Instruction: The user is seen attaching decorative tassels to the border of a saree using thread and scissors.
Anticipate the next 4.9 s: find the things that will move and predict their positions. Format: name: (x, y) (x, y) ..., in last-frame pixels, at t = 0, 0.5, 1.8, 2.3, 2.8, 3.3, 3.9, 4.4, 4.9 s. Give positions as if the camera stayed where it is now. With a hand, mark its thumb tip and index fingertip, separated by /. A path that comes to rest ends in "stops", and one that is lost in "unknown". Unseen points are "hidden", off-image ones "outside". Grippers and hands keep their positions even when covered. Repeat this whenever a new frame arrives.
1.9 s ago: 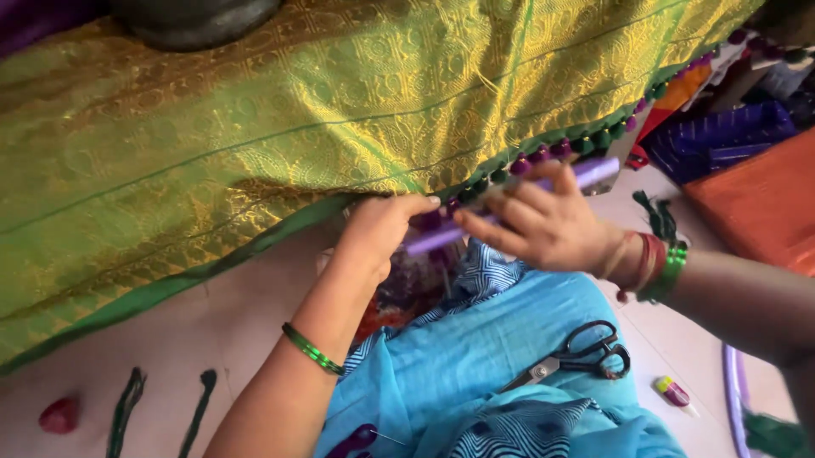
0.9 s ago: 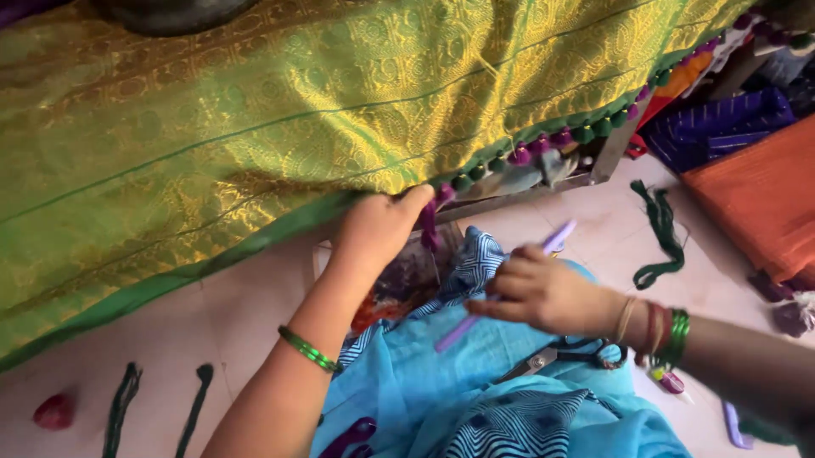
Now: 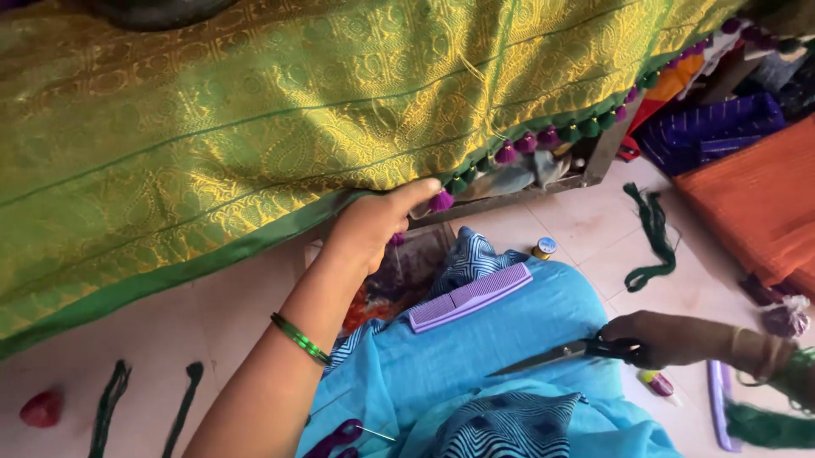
purple plastic comb: (470, 298) (470, 298) (470, 298) (470, 298) (470, 298) (470, 298) (470, 298) (477, 295) (524, 217)
black-handled scissors: (583, 349) (586, 231) (531, 371) stops
purple thread bundle with needle: (400, 232) hidden (420, 218) (435, 228) (436, 234) (416, 215) (435, 221) (432, 218) (424, 213)
left hand: (428, 180)/(425, 192) (451, 196)/(444, 186) (422, 216)/(420, 211) (420, 194)/(425, 210) (418, 222)/(428, 197) (411, 212)/(427, 213) (425, 189)/(425, 185) (423, 184)/(430, 194) (425, 185)/(437, 196)
right hand: (634, 362)/(608, 350) (629, 276)/(635, 254) (427, 191)/(414, 191) (445, 235)/(430, 248) (444, 253)/(443, 278) (437, 193)/(421, 209) (464, 274)/(453, 267) (486, 306)/(454, 293) (508, 215)/(470, 210)

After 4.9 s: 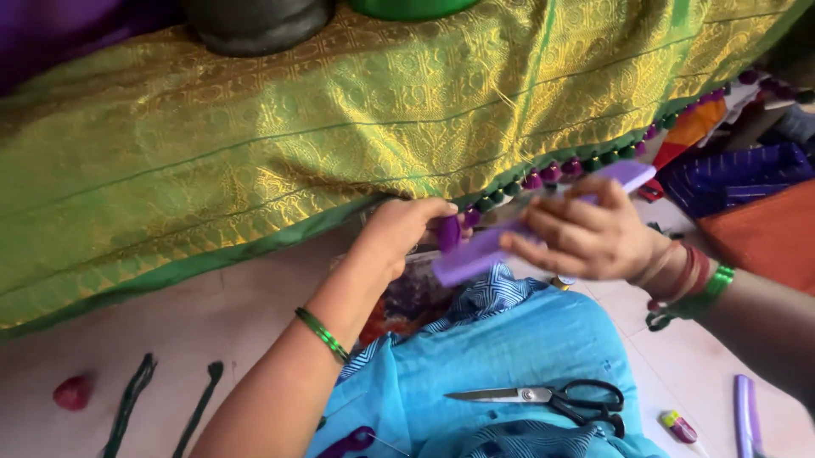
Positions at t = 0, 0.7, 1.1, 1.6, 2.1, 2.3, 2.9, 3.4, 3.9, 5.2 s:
purple plastic comb: (544, 223) (533, 233) (480, 384) (487, 381) stops
purple thread bundle with needle: (448, 233) (452, 228) (454, 234) (481, 221) (460, 232) (448, 231) (458, 241) (465, 252) (455, 242) (447, 255)
left hand: (450, 206)/(460, 217) (446, 200)/(456, 211) (452, 224)/(465, 234) (447, 219)/(446, 213) (448, 215)/(456, 215) (448, 215)/(454, 214) (443, 215)/(448, 219) (450, 217)/(459, 223) (447, 215)/(454, 221) (446, 230)/(447, 229)
right hand: (528, 235)/(493, 228) (528, 254)/(494, 242) (489, 325)/(478, 301) (464, 211)/(453, 220) (465, 206)/(478, 200) (415, 147)/(428, 137) (602, 265)/(588, 258) (479, 260)/(454, 229) (466, 267)/(464, 249) (439, 214)/(436, 204)

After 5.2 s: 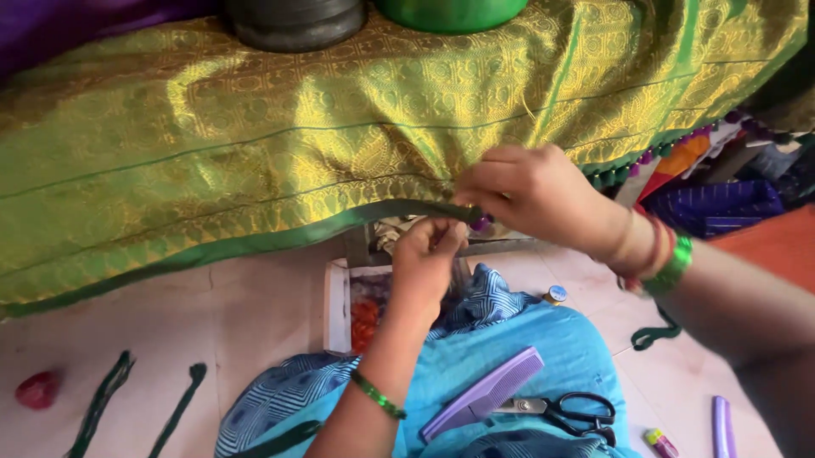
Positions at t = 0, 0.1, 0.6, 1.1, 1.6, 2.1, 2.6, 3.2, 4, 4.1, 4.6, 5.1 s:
purple thread bundle with needle: (458, 252) (456, 258) (462, 252) (467, 246) (468, 246) (468, 246) (472, 228) hidden hidden hidden (475, 218) (475, 228)
thin gold thread: hidden hidden hidden hidden hidden hidden (444, 224) (447, 231) (456, 226) stops
left hand: (458, 227)/(459, 226) (461, 229)/(465, 230) (458, 228)/(454, 226) (457, 226)/(459, 227) (453, 230)/(451, 227) (459, 230)/(459, 229) (433, 220)/(432, 222) (459, 227)/(451, 228) (447, 226)/(444, 229) (444, 227)/(442, 220) (450, 243)/(452, 237) (439, 230)/(451, 200)
right hand: (463, 209)/(460, 198) (475, 225)/(475, 215) (467, 224)/(453, 212) (476, 221)/(475, 205) (472, 228)/(460, 220) (483, 217)/(477, 211) (460, 218)/(459, 225) (461, 218)/(467, 219) (467, 235)/(453, 218) (466, 232)/(452, 214) (472, 193)/(473, 187) (475, 221)/(472, 216)

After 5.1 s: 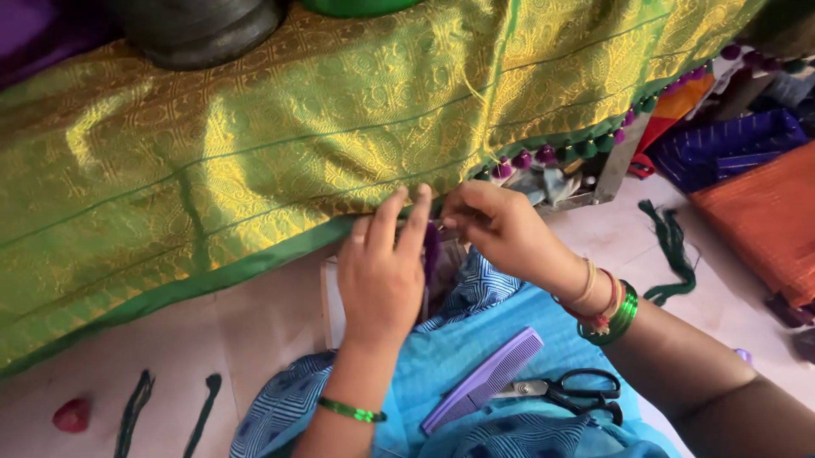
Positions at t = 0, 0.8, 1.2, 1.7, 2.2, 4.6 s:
black-handled scissors: (548, 388) (548, 388) (548, 388) (548, 388) (548, 388) (551, 372)
left hand: (413, 238)/(420, 205) (410, 220)/(408, 225) (430, 228)/(429, 223) (421, 226)/(413, 224) (413, 221)/(408, 224) (247, 285)/(256, 281)
right hand: (454, 221)/(450, 216) (462, 231)/(446, 224) (445, 218)/(441, 209) (437, 225)/(428, 209) (462, 208)/(467, 205) (564, 360)/(563, 353)

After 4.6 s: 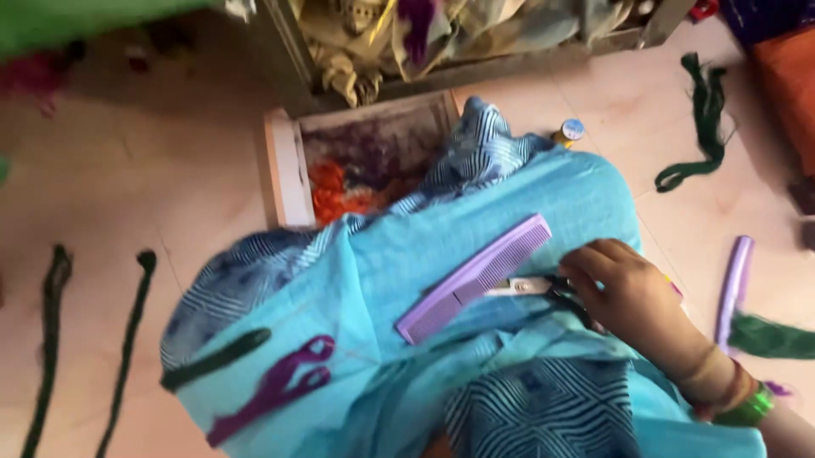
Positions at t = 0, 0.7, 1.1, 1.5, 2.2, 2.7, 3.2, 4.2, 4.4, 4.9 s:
black-handled scissors: (550, 286) (605, 310) (642, 222) (643, 157) (614, 202) (600, 222) (590, 225) (643, 159) (636, 115) (583, 51)
purple thread bundle with needle: (415, 25) (415, 25) (415, 25) (415, 25) (415, 25) (415, 25) (415, 25) (437, 105) (419, 118) (420, 117)
thin gold thread: hidden (433, 81) (447, 92) (404, 76) (420, 73) (423, 89) (426, 95) hidden hidden hidden
left hand: (78, 173)/(110, 165) (421, 100)/(422, 97) (402, 85)/(457, 112) (378, 81)/(419, 108) (397, 89)/(409, 92) (411, 102)/(408, 112) (417, 116)/(414, 124) (424, 82)/(422, 108) (420, 98)/(439, 99) (414, 106)/(430, 97)
right hand: (568, 274)/(568, 267) (657, 331)/(619, 302) (675, 287)/(665, 259) (674, 215)/(671, 182) (653, 272)/(648, 237) (638, 292)/(646, 263) (620, 296)/(624, 278) (653, 247)/(661, 178) (656, 207)/(668, 144) (602, 166)/(605, 69)

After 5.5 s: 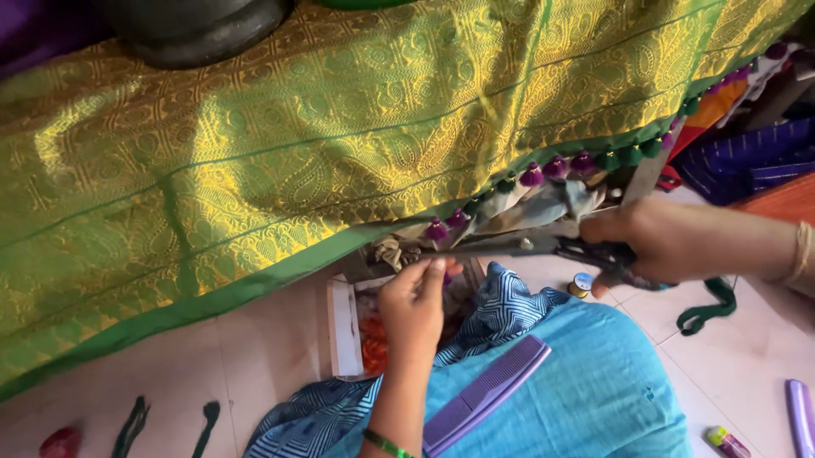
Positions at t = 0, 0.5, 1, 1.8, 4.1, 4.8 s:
black-handled scissors: (548, 246) (532, 426) stops
purple thread bundle with needle: (448, 274) (418, 285) (418, 302) (464, 305) (446, 294) (462, 286)
left hand: (438, 261)/(447, 258) (402, 271)/(416, 271) (421, 306)/(407, 281) (476, 326)/(463, 318) unknown
right hand: (595, 300)/(594, 259) (549, 392)/(523, 374) (455, 303)/(454, 298) (468, 312)/(474, 300) (468, 284)/(473, 279) (481, 255)/(488, 253)

